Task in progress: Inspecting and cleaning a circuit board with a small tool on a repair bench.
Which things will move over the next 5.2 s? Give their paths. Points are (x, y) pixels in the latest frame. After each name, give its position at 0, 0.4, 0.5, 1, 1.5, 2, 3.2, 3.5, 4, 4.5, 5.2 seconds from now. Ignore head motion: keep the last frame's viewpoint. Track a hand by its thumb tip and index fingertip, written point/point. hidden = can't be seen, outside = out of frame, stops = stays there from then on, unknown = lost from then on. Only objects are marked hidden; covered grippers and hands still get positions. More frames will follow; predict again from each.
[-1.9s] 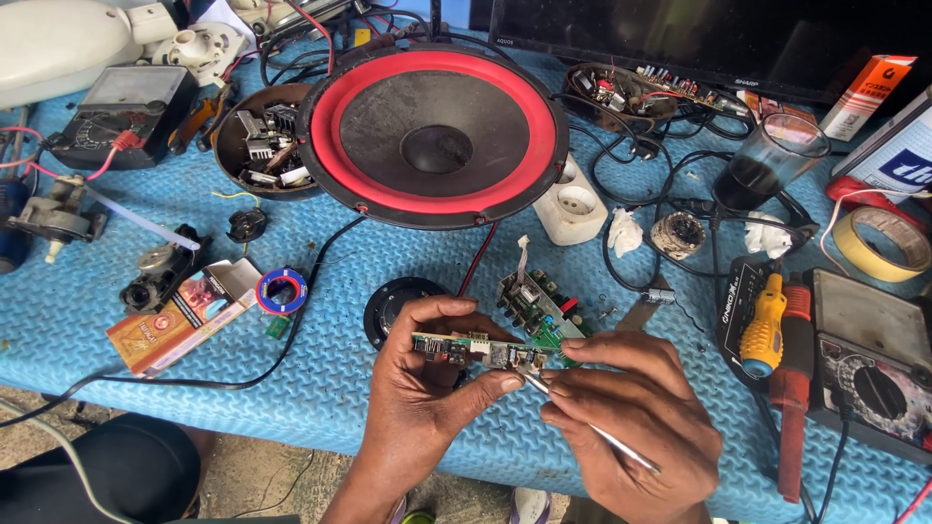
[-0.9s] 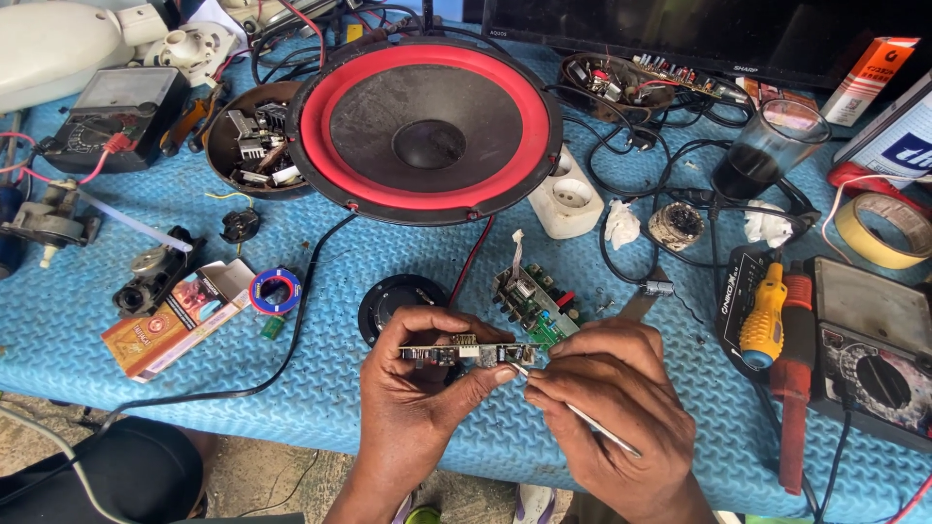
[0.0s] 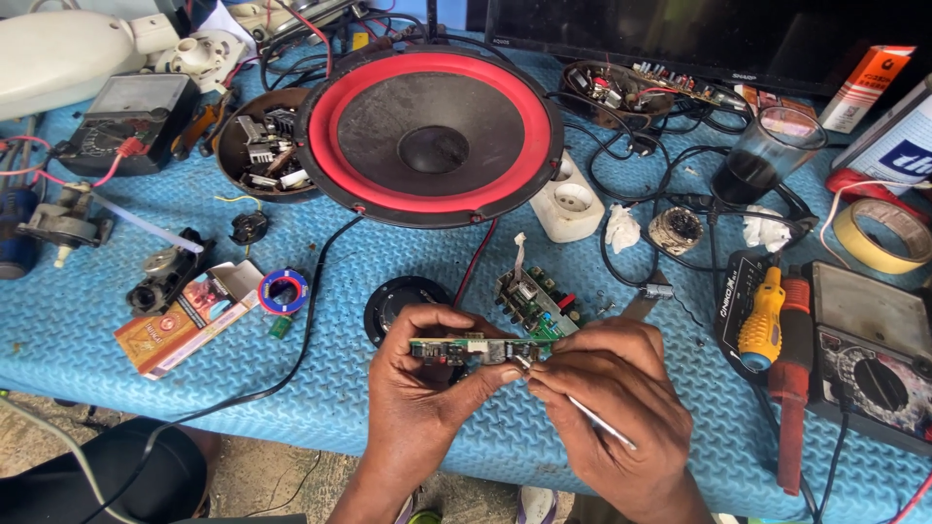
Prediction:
narrow green circuit board with ports: (478, 351) (483, 343) (480, 343) (487, 335) stops
thin metal tool: (577, 405) (601, 374) hidden hidden hidden hidden hidden hidden hidden hidden hidden
left hand: (515, 370)/(469, 328) (514, 375)/(458, 299) (508, 373)/(460, 295) (455, 364)/(437, 271) (429, 356)/(435, 284) (436, 356)/(438, 281) (437, 359)/(438, 287) stops
right hand: (535, 387)/(537, 373) (526, 391)/(559, 358) (515, 388)/(544, 351) (524, 373)/(551, 333) (532, 376)/(554, 333) (538, 374)/(552, 330) (534, 371)/(552, 329) (529, 371)/(553, 331) stops

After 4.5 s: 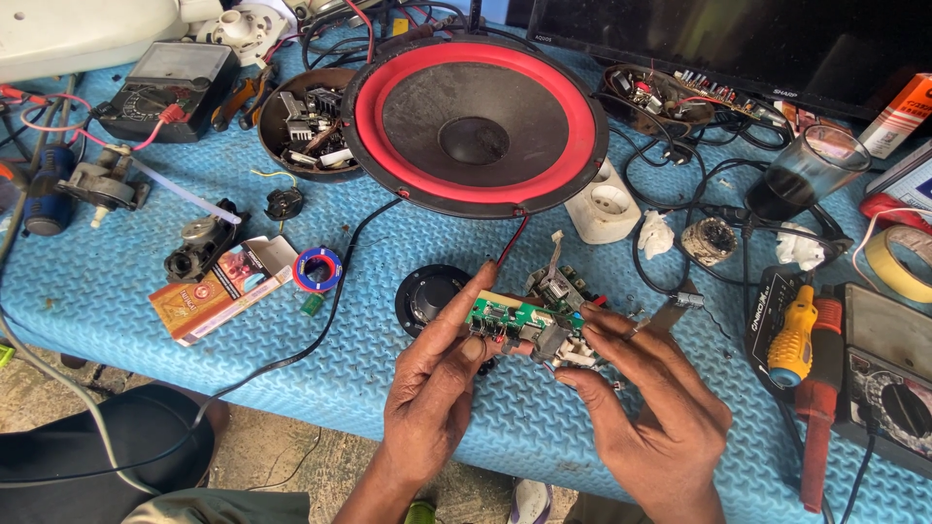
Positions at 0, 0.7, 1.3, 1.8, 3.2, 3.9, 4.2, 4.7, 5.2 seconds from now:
left hand: (475, 348)/(486, 278) (475, 346)/(487, 280) (474, 347)/(486, 278) (475, 347)/(487, 281) (472, 347)/(489, 285) (473, 344)/(491, 284) (473, 345)/(491, 285) (497, 357)/(495, 279) (481, 343)/(483, 274)
right hand: (560, 366)/(591, 332) (562, 367)/(591, 332) (560, 371)/(589, 333) (562, 369)/(590, 334) (556, 368)/(590, 340) (556, 368)/(588, 339) (555, 369)/(586, 338) (549, 383)/(584, 343) (632, 361)/(623, 342)

